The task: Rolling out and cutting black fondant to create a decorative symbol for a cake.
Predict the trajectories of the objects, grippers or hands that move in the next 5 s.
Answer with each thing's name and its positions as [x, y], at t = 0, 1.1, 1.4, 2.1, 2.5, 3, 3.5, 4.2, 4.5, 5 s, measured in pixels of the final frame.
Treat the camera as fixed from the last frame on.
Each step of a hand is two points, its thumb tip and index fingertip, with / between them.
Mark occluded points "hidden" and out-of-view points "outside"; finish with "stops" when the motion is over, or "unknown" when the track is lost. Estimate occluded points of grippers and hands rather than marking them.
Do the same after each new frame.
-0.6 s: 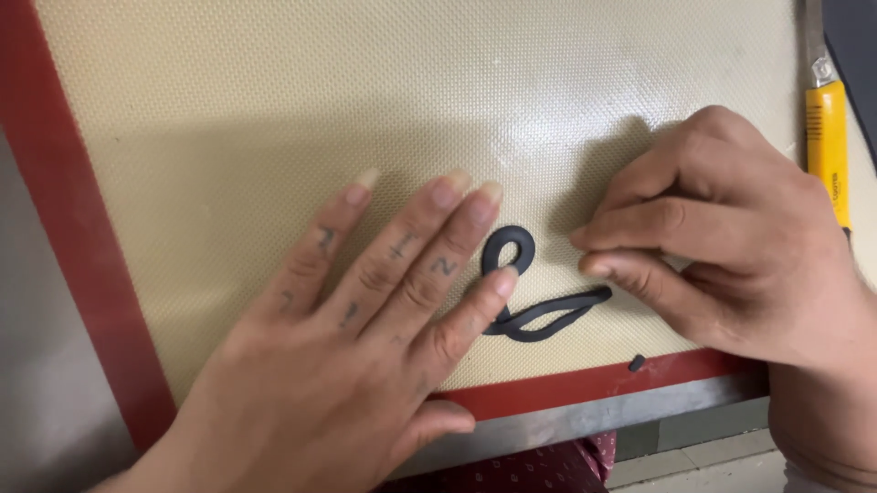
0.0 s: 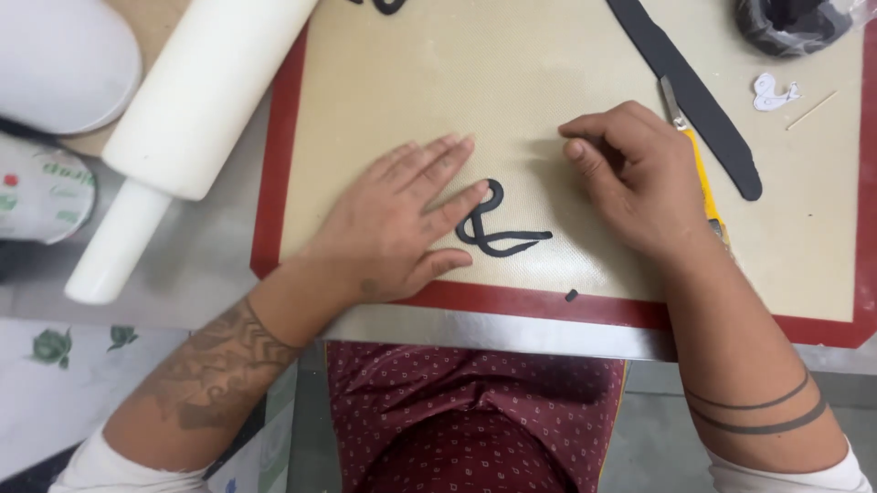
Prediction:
yellow utility knife: [696, 167] [696, 167] [696, 167] [676, 194] [628, 378] [501, 350] [487, 345] [497, 334] [503, 322] [494, 322]
left hand: [473, 256]/[481, 174] [471, 248]/[487, 162] [479, 189]/[481, 68] [460, 161]/[443, 76] [461, 273]/[482, 159] [451, 282]/[482, 156] [450, 278]/[484, 156] [449, 273]/[483, 160] stops
right hand: [562, 151]/[561, 136] [560, 140]/[559, 125] [736, 122]/[739, 107] [671, 236]/[685, 196] [644, 388]/[652, 334] [530, 390]/[505, 313] [518, 387]/[493, 307] [532, 380]/[504, 303] [545, 372]/[510, 300] [535, 376]/[505, 302]

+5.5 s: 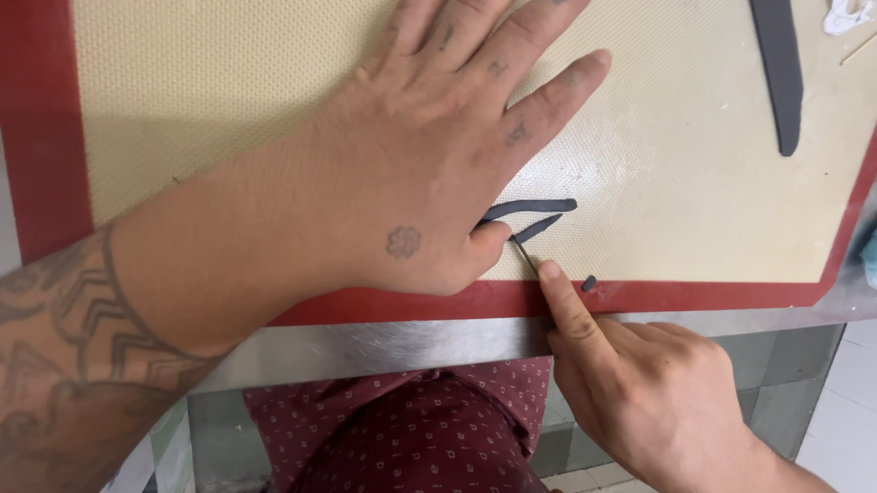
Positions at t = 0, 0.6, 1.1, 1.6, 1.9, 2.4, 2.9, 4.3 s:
yellow utility knife: [548, 293] [756, 166] [665, 81] [647, 69] [674, 91] [768, 41] stops
tapered black fondant offcut: [539, 227] [539, 227] [539, 227] [539, 227] [539, 227] [612, 142] [684, 146] hidden
blunt black fondant offcut: hidden hidden [573, 141] [573, 141] [573, 141] [587, 122] [679, 132] hidden
left hand: [490, 224]/[592, 56] [519, 189]/[566, 109] [513, 207]/[522, 146] [524, 253]/[532, 138] [523, 258]/[532, 139] [528, 188]/[509, 64] [522, 199]/[510, 73] [546, 185]/[527, 49]
right hand: [567, 346]/[550, 263] [728, 191]/[700, 148] [622, 170]/[597, 121] [612, 156]/[583, 116] [645, 160]/[625, 124] [622, 178]/[627, 133] [651, 197]/[661, 155] [551, 219]/[549, 129]

